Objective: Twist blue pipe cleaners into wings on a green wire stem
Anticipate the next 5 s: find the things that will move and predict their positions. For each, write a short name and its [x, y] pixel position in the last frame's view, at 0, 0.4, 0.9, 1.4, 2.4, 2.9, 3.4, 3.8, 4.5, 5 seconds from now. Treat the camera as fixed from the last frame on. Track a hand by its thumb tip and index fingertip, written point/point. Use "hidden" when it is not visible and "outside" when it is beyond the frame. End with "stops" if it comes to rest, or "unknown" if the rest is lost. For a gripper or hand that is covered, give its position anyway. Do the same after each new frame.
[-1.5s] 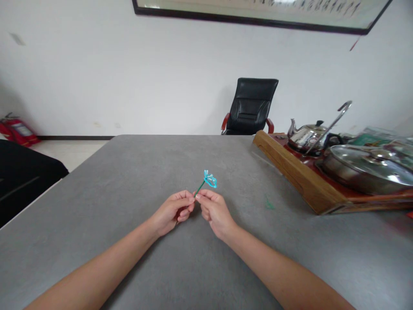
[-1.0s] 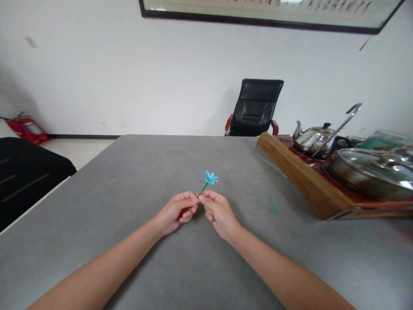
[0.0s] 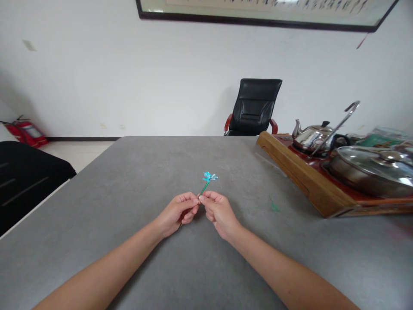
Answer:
blue flower on green wire stem: [207, 183] [209, 185] [207, 183] [214, 200] [211, 213] [197, 199] [205, 189] [206, 185] [215, 203] [217, 223]
thin green thread: [274, 206] [272, 205] [271, 205] [271, 207] [270, 206] [265, 206] [260, 210] [259, 210] [260, 210] [263, 210]
left hand: [199, 201]/[195, 206] [200, 201]/[196, 204] [195, 196]/[193, 200] [196, 204]/[194, 209] [190, 209]/[194, 215] [184, 199]/[188, 202] [184, 193]/[186, 197] [186, 193]/[186, 197] [192, 203]/[191, 208] [193, 212]/[195, 220]
right hand: [200, 196]/[200, 199] [200, 195]/[200, 198] [201, 195]/[203, 199] [200, 202]/[201, 203] [201, 204]/[202, 209] [202, 204]/[201, 207] [203, 208]/[200, 210] [203, 206]/[200, 207] [203, 197]/[203, 201] [205, 195]/[205, 198]

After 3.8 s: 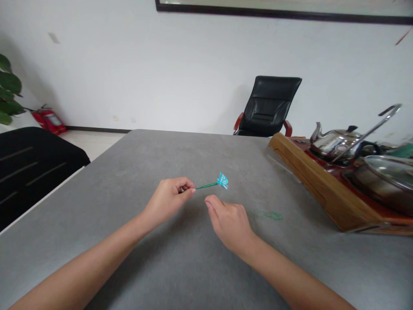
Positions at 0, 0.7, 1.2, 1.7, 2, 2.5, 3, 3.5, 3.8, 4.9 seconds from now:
blue flower on green wire stem: [215, 183] [224, 204] [225, 224] [218, 205] [207, 195] [214, 185] [220, 189] [226, 201] [228, 214] [205, 201]
left hand: [194, 190]/[194, 194] [201, 201]/[199, 206] [202, 210]/[202, 219] [196, 200]/[198, 205] [192, 194]/[196, 196] [191, 188]/[193, 189] [196, 191]/[196, 195] [200, 198]/[201, 203] [202, 206]/[203, 211] [195, 200]/[196, 204]
right hand: [211, 204]/[207, 206] [211, 196]/[211, 200] [214, 194]/[214, 197] [214, 194]/[213, 199] [213, 199]/[210, 203] [210, 205]/[207, 210] [210, 201]/[209, 207] [211, 199]/[211, 204] [212, 196]/[212, 200] [214, 200]/[209, 206]

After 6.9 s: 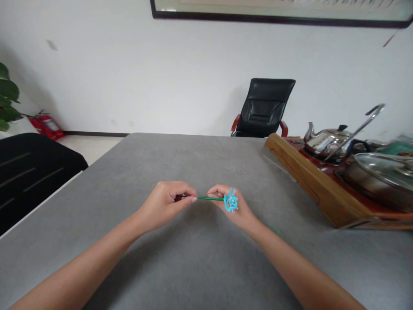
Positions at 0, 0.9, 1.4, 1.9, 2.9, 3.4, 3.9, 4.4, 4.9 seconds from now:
blue flower on green wire stem: [221, 200] [221, 219] [203, 200] [211, 186] [223, 210] [225, 236] [220, 223] [212, 194] [211, 183]
thin green thread: [276, 232] hidden hidden [269, 231] [274, 230] [271, 230] [268, 230] [264, 229] [262, 229]
left hand: [195, 198]/[196, 203] [196, 210]/[197, 215] [190, 198]/[193, 203] [187, 189]/[189, 191] [198, 203]/[199, 209] [200, 219]/[202, 226] [196, 212]/[197, 218] [189, 195]/[192, 197] [186, 188]/[189, 189]
right hand: [209, 197]/[209, 202] [211, 192]/[211, 196] [211, 199]/[207, 205] [206, 211]/[205, 216] [205, 203]/[206, 209] [206, 201]/[207, 206] [209, 200]/[205, 205] [206, 208]/[205, 216] [205, 213]/[205, 219]

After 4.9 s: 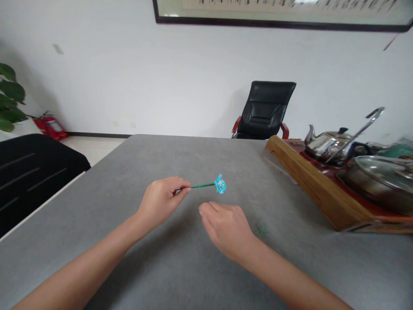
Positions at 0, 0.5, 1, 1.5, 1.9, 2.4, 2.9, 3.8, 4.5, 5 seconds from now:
blue flower on green wire stem: [212, 184] [219, 195] [228, 231] [224, 234] [209, 211] [215, 192] [216, 188] [226, 234] [219, 220] [213, 192]
thin green thread: [262, 230] [262, 230] hidden hidden hidden hidden hidden [248, 241] [247, 242] hidden
left hand: [188, 189]/[190, 190] [194, 195]/[194, 199] [201, 216]/[202, 224] [200, 218]/[201, 227] [194, 205]/[198, 210] [189, 193]/[193, 195] [192, 192]/[193, 196] [200, 219]/[201, 225] [195, 210]/[195, 218] [189, 194]/[192, 195]
right hand: [206, 213]/[206, 220] [207, 207]/[205, 215] [208, 200]/[207, 206] [210, 197]/[209, 202] [212, 202]/[208, 208] [206, 216]/[208, 225] [206, 211]/[205, 217] [206, 201]/[206, 206] [211, 198]/[208, 203] [205, 212]/[204, 220]

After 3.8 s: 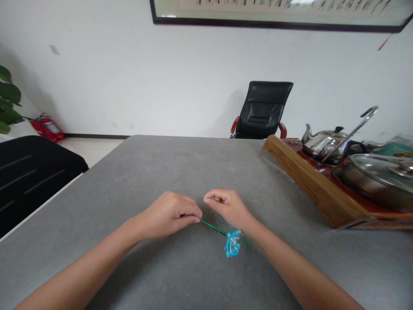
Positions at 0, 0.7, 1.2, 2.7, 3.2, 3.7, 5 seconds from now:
blue flower on green wire stem: [224, 233] [217, 219] [212, 192] [225, 231] [220, 228] [202, 200] [225, 226]
left hand: [198, 219]/[199, 225] [193, 210]/[194, 217] [188, 194]/[191, 195] [198, 217]/[200, 224] [196, 216]/[195, 223] [190, 199]/[193, 201] [198, 213]/[200, 220]
right hand: [205, 201]/[204, 206] [210, 198]/[206, 203] [203, 212]/[202, 219] [205, 200]/[204, 206] [207, 200]/[205, 204] [206, 209]/[204, 216] [207, 200]/[205, 206]

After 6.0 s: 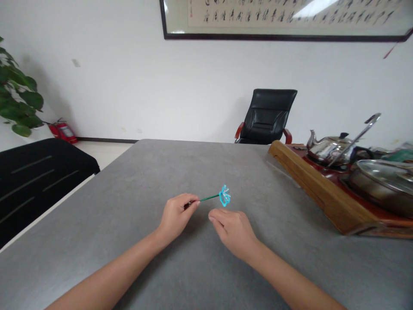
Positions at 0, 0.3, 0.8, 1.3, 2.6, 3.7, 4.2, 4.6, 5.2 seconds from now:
blue flower on green wire stem: [217, 195] [219, 200] [219, 197] [216, 197] [232, 228] [211, 205] [216, 196] [216, 194] [227, 219]
left hand: [198, 202]/[201, 206] [199, 204]/[202, 208] [201, 205]/[202, 209] [199, 203]/[199, 208] [206, 222]/[210, 223] [198, 208]/[202, 209] [196, 203]/[200, 205] [198, 201]/[199, 207] [207, 218]/[206, 224]
right hand: [214, 218]/[211, 224] [212, 217]/[210, 223] [212, 217]/[211, 224] [211, 218]/[210, 224] [210, 214]/[213, 219] [216, 212]/[215, 218] [211, 217]/[210, 223] [214, 213]/[212, 220] [214, 208]/[217, 213]

